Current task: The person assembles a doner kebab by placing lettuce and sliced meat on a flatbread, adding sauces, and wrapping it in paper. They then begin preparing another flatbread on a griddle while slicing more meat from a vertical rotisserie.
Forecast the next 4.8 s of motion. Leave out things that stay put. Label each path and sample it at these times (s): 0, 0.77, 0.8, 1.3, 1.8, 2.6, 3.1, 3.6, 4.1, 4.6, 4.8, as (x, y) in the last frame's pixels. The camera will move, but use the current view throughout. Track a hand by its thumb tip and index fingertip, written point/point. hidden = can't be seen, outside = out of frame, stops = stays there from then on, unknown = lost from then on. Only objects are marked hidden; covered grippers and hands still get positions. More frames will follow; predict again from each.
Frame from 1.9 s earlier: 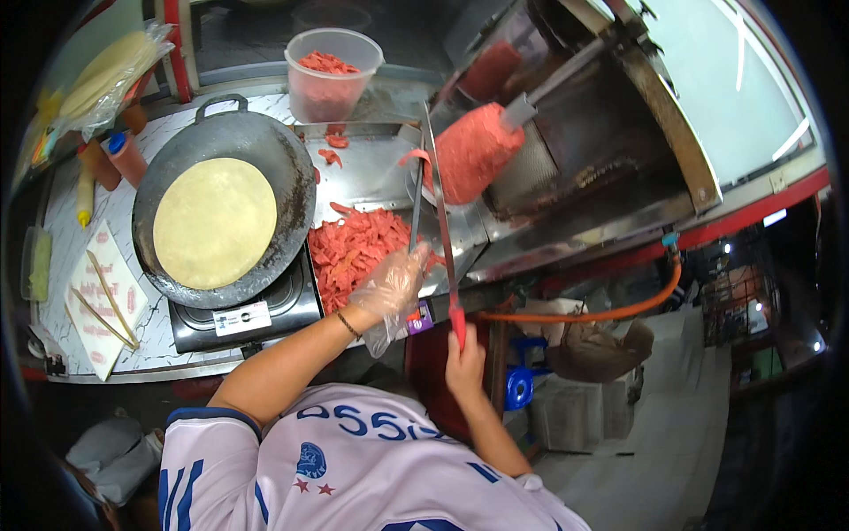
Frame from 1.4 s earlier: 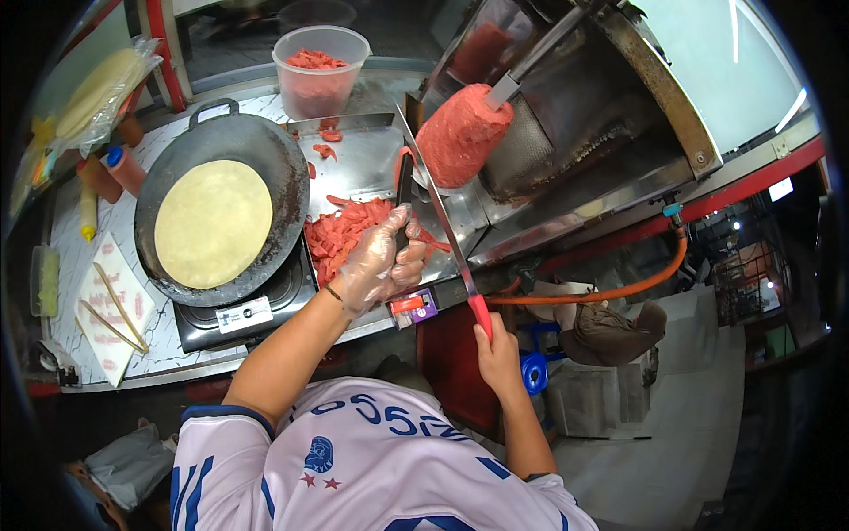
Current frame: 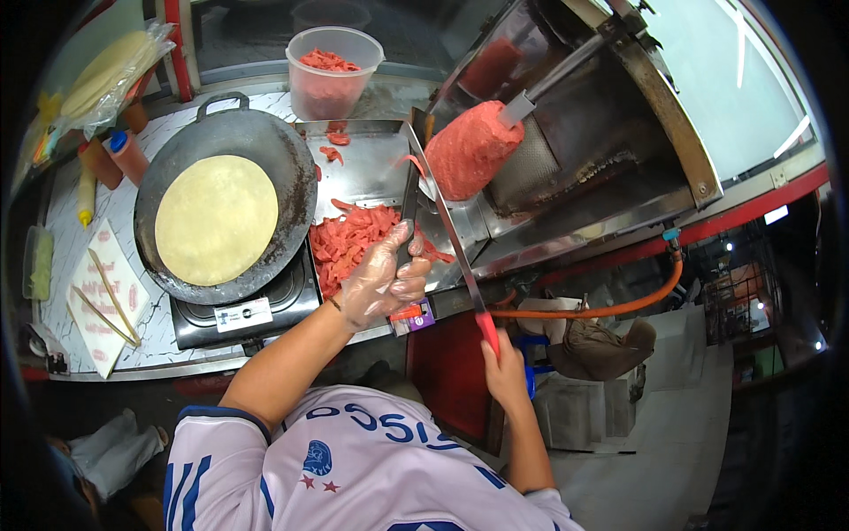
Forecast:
long knife with red handle: (451, 232) (445, 212) (446, 213) (482, 272) (498, 277) (444, 153) (456, 239) (494, 266) (449, 224) (491, 278) (502, 276)
metal spatula with black handle: (413, 183) (417, 190) (418, 188) (407, 185) (403, 189) (417, 202) (413, 182) (407, 193) (415, 191) (407, 188) (405, 190)
left hand: (405, 224)/(413, 249) (426, 255)/(426, 283) (425, 252)/(426, 281) (391, 229)/(398, 259) (386, 236)/(389, 266) (424, 268)/(416, 299) (409, 227)/(417, 261) (400, 253)/(405, 290) (420, 247)/(420, 283) (395, 234)/(401, 263) (393, 247)/(396, 283)
right hand: (484, 339)/(488, 332) (458, 297)/(460, 290) (460, 305)/(462, 297) (535, 381)/(539, 376) (550, 372)/(554, 364) (450, 269)/(452, 264) (485, 343)/(486, 331) (558, 372)/(556, 361) (466, 319)/(468, 313) (542, 378)/(543, 369) (562, 373)/(561, 364)

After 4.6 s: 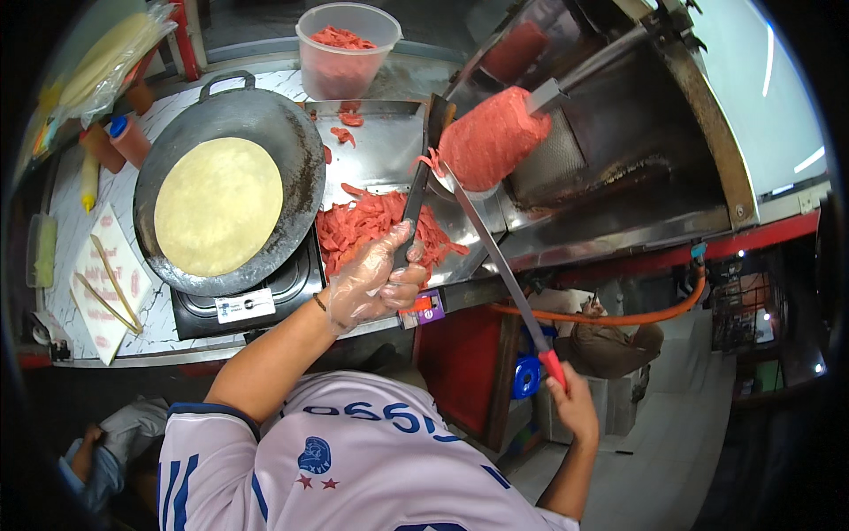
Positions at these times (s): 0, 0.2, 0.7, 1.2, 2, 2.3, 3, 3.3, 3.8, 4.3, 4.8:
long knife with red handle: (505, 272) (517, 272) (463, 181) (498, 271) (465, 217) (473, 226) (499, 206) (458, 155) (476, 244) (468, 169) (462, 210)
left hand: (407, 224)/(412, 257) (404, 239)/(406, 276) (436, 251)/(431, 286) (416, 223)/(424, 252) (442, 241)/(436, 274) (422, 221)/(432, 254) (431, 264)/(423, 294) (441, 255)/(433, 286) (423, 222)/(432, 255) (435, 259)/(430, 293) (421, 224)/(430, 259)
right hand: (549, 380)/(551, 371) (570, 378)/(570, 368) (473, 297)/(476, 292) (530, 375)/(533, 366) (475, 318)/(479, 310) (509, 332)/(512, 325) (524, 338)/(526, 325) (465, 275)/(469, 266) (504, 354)/(506, 344) (487, 289)/(487, 281) (491, 327)/(497, 324)

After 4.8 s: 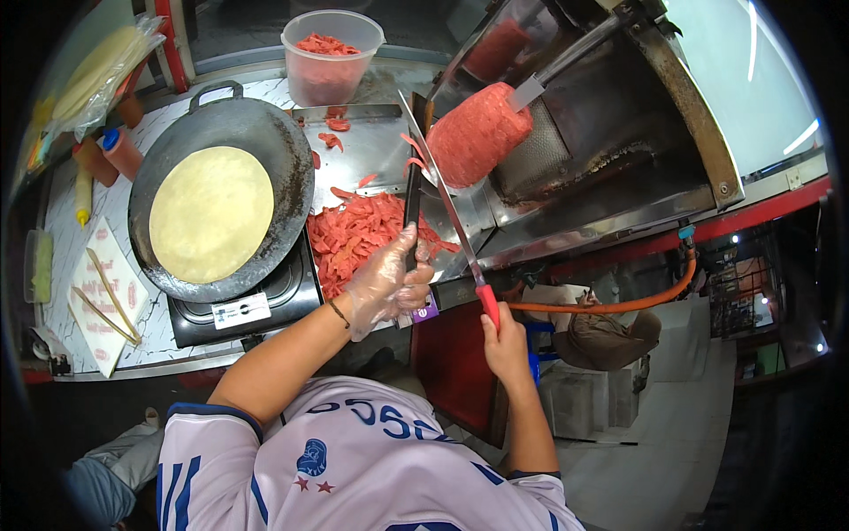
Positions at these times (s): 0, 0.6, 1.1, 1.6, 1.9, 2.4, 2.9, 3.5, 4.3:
long knife with red handle: (451, 208) (510, 269) (450, 187) (491, 271) (497, 252) (451, 212) (486, 271) (453, 158) (443, 198)
metal spatula with black handle: (414, 175) (403, 181) (420, 186) (410, 175) (406, 191) (419, 181) (413, 173) (422, 187) (421, 177)
left hand: (410, 224)/(421, 257) (390, 244)/(396, 278) (430, 252)/(426, 286) (402, 228)/(411, 262) (404, 257)/(403, 290) (430, 248)/(418, 280) (406, 223)/(417, 257) (434, 258)/(426, 288) (431, 232)/(431, 268)
right hand: (486, 322)/(492, 319) (571, 377)/(573, 369) (467, 301)/(469, 294) (532, 372)/(535, 362) (551, 362)/(553, 353) (460, 315)/(462, 298) (524, 372)/(527, 363) (460, 288)/(463, 283) (454, 311)/(459, 305)

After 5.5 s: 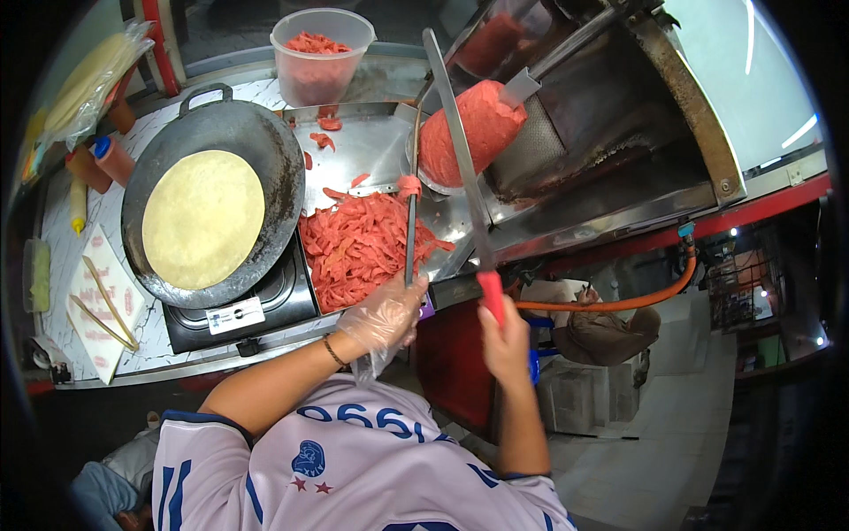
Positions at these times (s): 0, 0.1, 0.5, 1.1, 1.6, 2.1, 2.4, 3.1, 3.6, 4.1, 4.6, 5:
long knife with red handle: (468, 177) (454, 137) (445, 173) (443, 226) (458, 152) (440, 160) (449, 258) (480, 125) (466, 150) (446, 175) (444, 237) (458, 262)
metal spatula with black handle: (413, 196) (417, 196) (418, 184) (409, 170) (412, 199) (417, 190) (412, 169) (416, 201) (421, 197) (420, 181) (415, 164) (403, 173)
left hand: (425, 278)/(414, 301) (435, 278)/(424, 299) (440, 258)/(426, 291) (406, 213)/(421, 251) (423, 276)/(417, 306) (433, 259)/(428, 287) (421, 236)/(427, 273) (431, 281)/(423, 303) (440, 278)/(429, 304) (436, 247)/(427, 287) (428, 222)/(427, 266) (397, 219)/(409, 254)
right hand: (483, 308)/(484, 304) (459, 262)/(462, 262) (443, 296)/(446, 283) (465, 331)/(467, 318) (464, 278)/(466, 273) (442, 290)/(447, 285) (457, 358)/(461, 351) (454, 269)/(457, 266) (440, 291)/(443, 281) (436, 308)/(438, 298) (450, 324)/(455, 315) (484, 369)/(485, 354)

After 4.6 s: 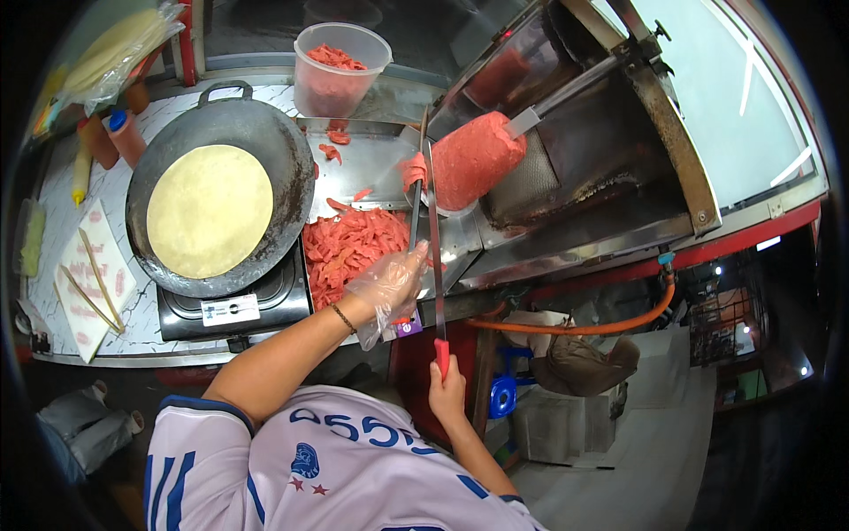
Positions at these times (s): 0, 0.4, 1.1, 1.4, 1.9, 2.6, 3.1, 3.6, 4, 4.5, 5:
long knife with red handle: (436, 258) (447, 283) (445, 233) (440, 216) (459, 257) (450, 143) (437, 236) (451, 148) (436, 192) (467, 216) (444, 206)
metal spatula with black handle: (418, 185) (408, 191) (420, 203) (422, 190) (422, 198) (420, 212) (420, 190) (416, 212) (419, 204) (410, 207) (419, 201)
left hand: (426, 240)/(420, 282) (398, 234)/(406, 268) (431, 283)/(417, 297) (430, 258)/(416, 295) (430, 216)/(437, 251) (430, 281)/(424, 306) (428, 245)/(430, 282) (422, 277)/(418, 312) (427, 256)/(426, 293) (409, 275)/(410, 311) (429, 260)/(419, 300)
right hand: (436, 341)/(441, 333) (467, 386)/(468, 373) (424, 325)/(427, 313) (430, 324)/(433, 315) (442, 343)/(452, 315) (436, 276)/(441, 268) (434, 339)/(439, 331) (441, 269)/(444, 268) (439, 317)/(443, 308) (466, 343)/(466, 338) (440, 321)/(443, 314)

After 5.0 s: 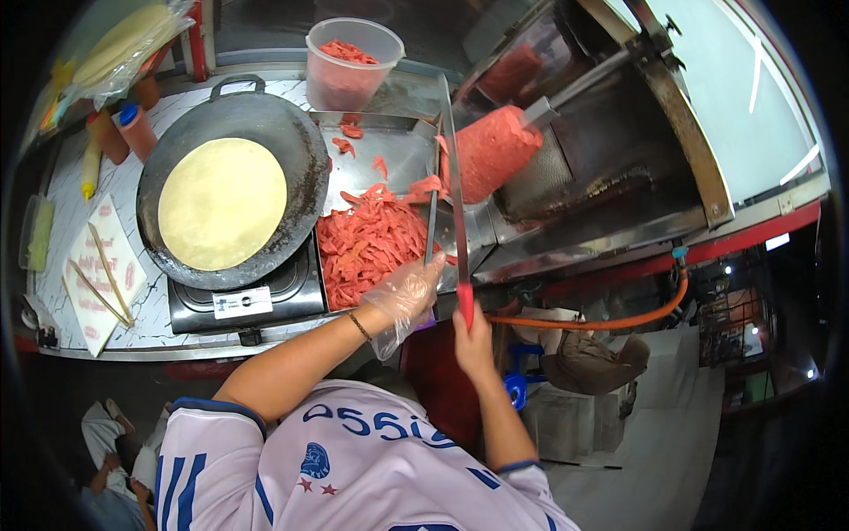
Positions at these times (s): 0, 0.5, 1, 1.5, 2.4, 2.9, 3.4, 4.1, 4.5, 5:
long knife with red handle: (458, 200) (458, 227) (496, 275) (456, 168) (494, 285) (474, 192) (454, 175) (461, 146) (453, 192) (474, 238)
left hand: (444, 253)/(434, 293) (424, 227)/(433, 264) (404, 231)/(407, 268) (438, 276)/(419, 312) (409, 235)/(417, 273) (438, 278)/(425, 306) (443, 268)/(433, 301) (440, 272)/(431, 304) (445, 260)/(440, 293) (422, 268)/(422, 306)
right hand: (454, 315)/(456, 308) (482, 344)/(486, 339) (544, 383)/(550, 375) (460, 282)/(461, 274) (528, 379)/(532, 376) (480, 313)/(482, 305) (449, 301)/(453, 289) (454, 270)/(457, 269) (454, 317)/(457, 307) (482, 359)/(484, 355)

